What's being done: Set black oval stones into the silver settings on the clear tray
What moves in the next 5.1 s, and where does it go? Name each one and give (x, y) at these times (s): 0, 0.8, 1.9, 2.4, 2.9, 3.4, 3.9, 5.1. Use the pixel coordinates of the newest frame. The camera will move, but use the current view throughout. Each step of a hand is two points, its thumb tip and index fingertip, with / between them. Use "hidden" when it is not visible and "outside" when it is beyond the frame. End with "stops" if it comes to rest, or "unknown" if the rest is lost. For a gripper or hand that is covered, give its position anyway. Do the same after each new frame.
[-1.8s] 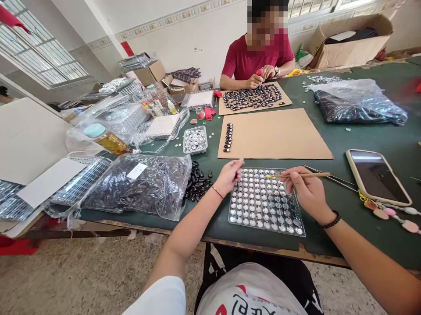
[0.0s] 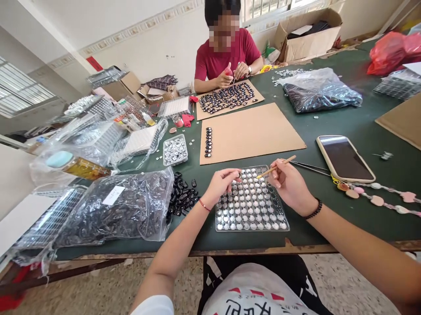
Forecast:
wooden picker stick: (276, 166) (279, 161) (300, 154) (313, 154) (303, 148) (287, 166) (296, 206) (272, 165)
black oval piece: (236, 178) hidden hidden hidden hidden (220, 176) (231, 191) hidden
left hand: (238, 173)/(242, 172) (210, 122)/(208, 122) (191, 126)/(189, 123) (198, 127)/(198, 125) (198, 123)/(198, 125) (225, 171)/(226, 162) (239, 183)/(243, 181) (202, 159)/(207, 156)
right hand: (278, 159)/(274, 168) (282, 154)/(277, 162) (302, 146)/(295, 156) (312, 146)/(306, 154) (301, 143)/(296, 151) (285, 157)/(281, 170) (290, 207)/(293, 216) (273, 162)/(265, 166)

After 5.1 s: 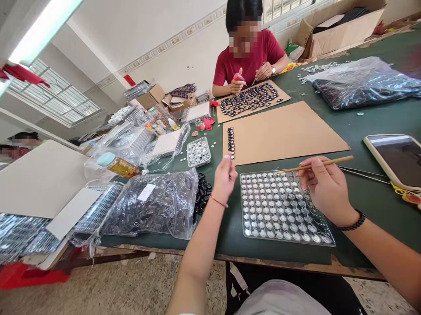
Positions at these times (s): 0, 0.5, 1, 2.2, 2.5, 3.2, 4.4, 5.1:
wooden picker stick: (314, 165) (302, 172) (288, 183) (284, 170) (281, 172) (244, 148) (359, 224) (286, 179)
black oval piece: hidden (251, 183) (259, 184) (264, 182) (259, 186) (240, 155) stops
left hand: (229, 158)/(233, 156) (266, 183)/(262, 185) (270, 191)/(268, 183) (274, 185)/(268, 177) (270, 184)/(273, 183) (236, 172)/(236, 167) (266, 180)/(262, 188) (265, 184)/(264, 192)
right hand: (315, 162)/(304, 167) (294, 173)/(290, 172) (284, 184)/(281, 185) (274, 179)/(273, 177) (270, 185)/(268, 179) (241, 154)/(241, 154) (344, 221)/(347, 233) (275, 179)/(275, 186)

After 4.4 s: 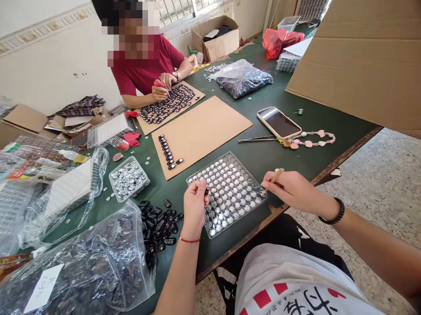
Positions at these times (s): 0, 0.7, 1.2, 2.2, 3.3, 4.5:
wooden picker stick: (272, 181) (219, 172) (218, 172) (225, 147) (257, 131) (225, 169)
black oval piece: (206, 191) (199, 192) (195, 192) (124, 187) (166, 180) (204, 183)
left hand: (205, 180)/(207, 189) (207, 184)/(211, 192) (201, 183)/(204, 190) (135, 177)/(132, 175) (165, 177)/(169, 178) (215, 181)/(212, 177)
right hand: (265, 184)/(270, 191) (210, 177)/(214, 183) (212, 176)/(213, 180) (221, 144)/(219, 152) (250, 138)/(248, 137) (219, 172)/(215, 178)

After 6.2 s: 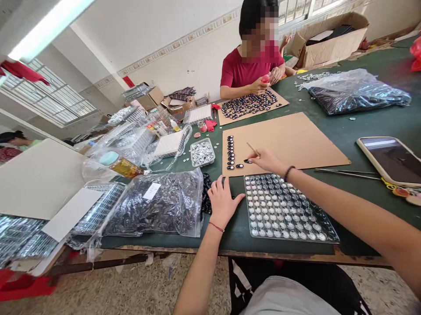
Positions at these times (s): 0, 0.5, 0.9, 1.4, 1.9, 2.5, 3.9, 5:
wooden picker stick: (254, 151) (244, 148) (309, 151) (298, 160) (308, 159) (304, 165) (300, 174) (287, 182)
black oval piece: hidden hidden hidden hidden hidden (211, 175) (256, 184) hidden
left hand: (243, 193)/(231, 178) (228, 188)/(227, 188) (217, 182)/(215, 178) (207, 180)/(206, 178) (216, 162)/(216, 161) (216, 174)/(217, 173) (272, 184)/(271, 181) (269, 187)/(270, 186)
right hand: (251, 160)/(250, 160) (243, 154)/(244, 156) (299, 154)/(296, 160) (293, 166)/(297, 174) (300, 159)/(303, 170) (295, 165)/(299, 175) (285, 177)/(284, 179) (280, 183)/(278, 185)

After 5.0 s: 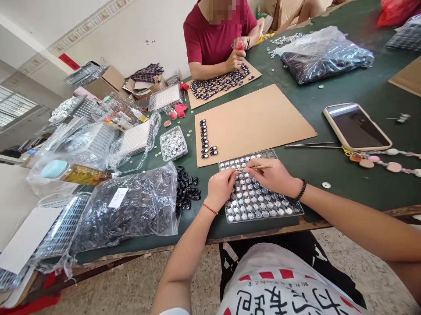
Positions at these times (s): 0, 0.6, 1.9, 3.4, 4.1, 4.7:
wooden picker stick: (255, 167) (255, 167) (270, 162) (256, 175) (249, 163) (213, 134)
black oval piece: hidden hidden (223, 173) (232, 176) (234, 177) (211, 145)
left hand: (239, 174)/(241, 172) (240, 174)/(240, 172) (236, 169)/(236, 169) (242, 176)/(244, 171) (245, 179)/(240, 173) (223, 168)/(225, 165)
right hand: (248, 169)/(247, 171) (248, 170)/(246, 172) (256, 164)/(254, 165) (247, 178)/(246, 179) (246, 173)/(243, 172) (215, 143)/(214, 143)

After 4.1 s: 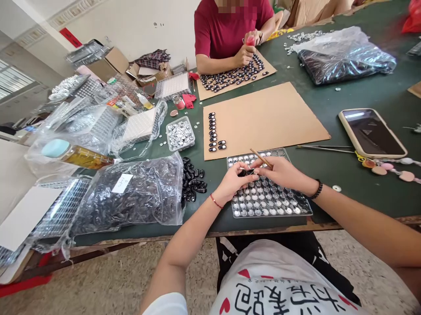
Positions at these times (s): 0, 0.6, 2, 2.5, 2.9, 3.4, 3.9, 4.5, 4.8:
wooden picker stick: (261, 159) (223, 128) (269, 162) (277, 160) (273, 159) (316, 142) (282, 159) (284, 160) (275, 162)
black oval piece: (246, 172) (220, 139) (225, 136) stops
black oval piece: hidden (231, 171) (239, 172) (239, 172) (233, 167) (222, 161) (236, 167) (241, 169) (246, 171)
left hand: (257, 175)/(250, 169) (233, 162)/(236, 160) (250, 170)/(252, 164) (251, 168)/(249, 174) (243, 163)/(242, 168) (231, 154)/(230, 151) (254, 170)/(250, 167) (254, 169)/(252, 166) (259, 176)/(255, 168)
right hand: (257, 169)/(254, 168) (224, 137)/(222, 137) (263, 167)/(259, 169) (267, 160)/(264, 167) (263, 163)/(260, 164) (294, 145)/(287, 150) (270, 163)/(264, 166) (272, 162)/(265, 165) (267, 165)/(262, 166)

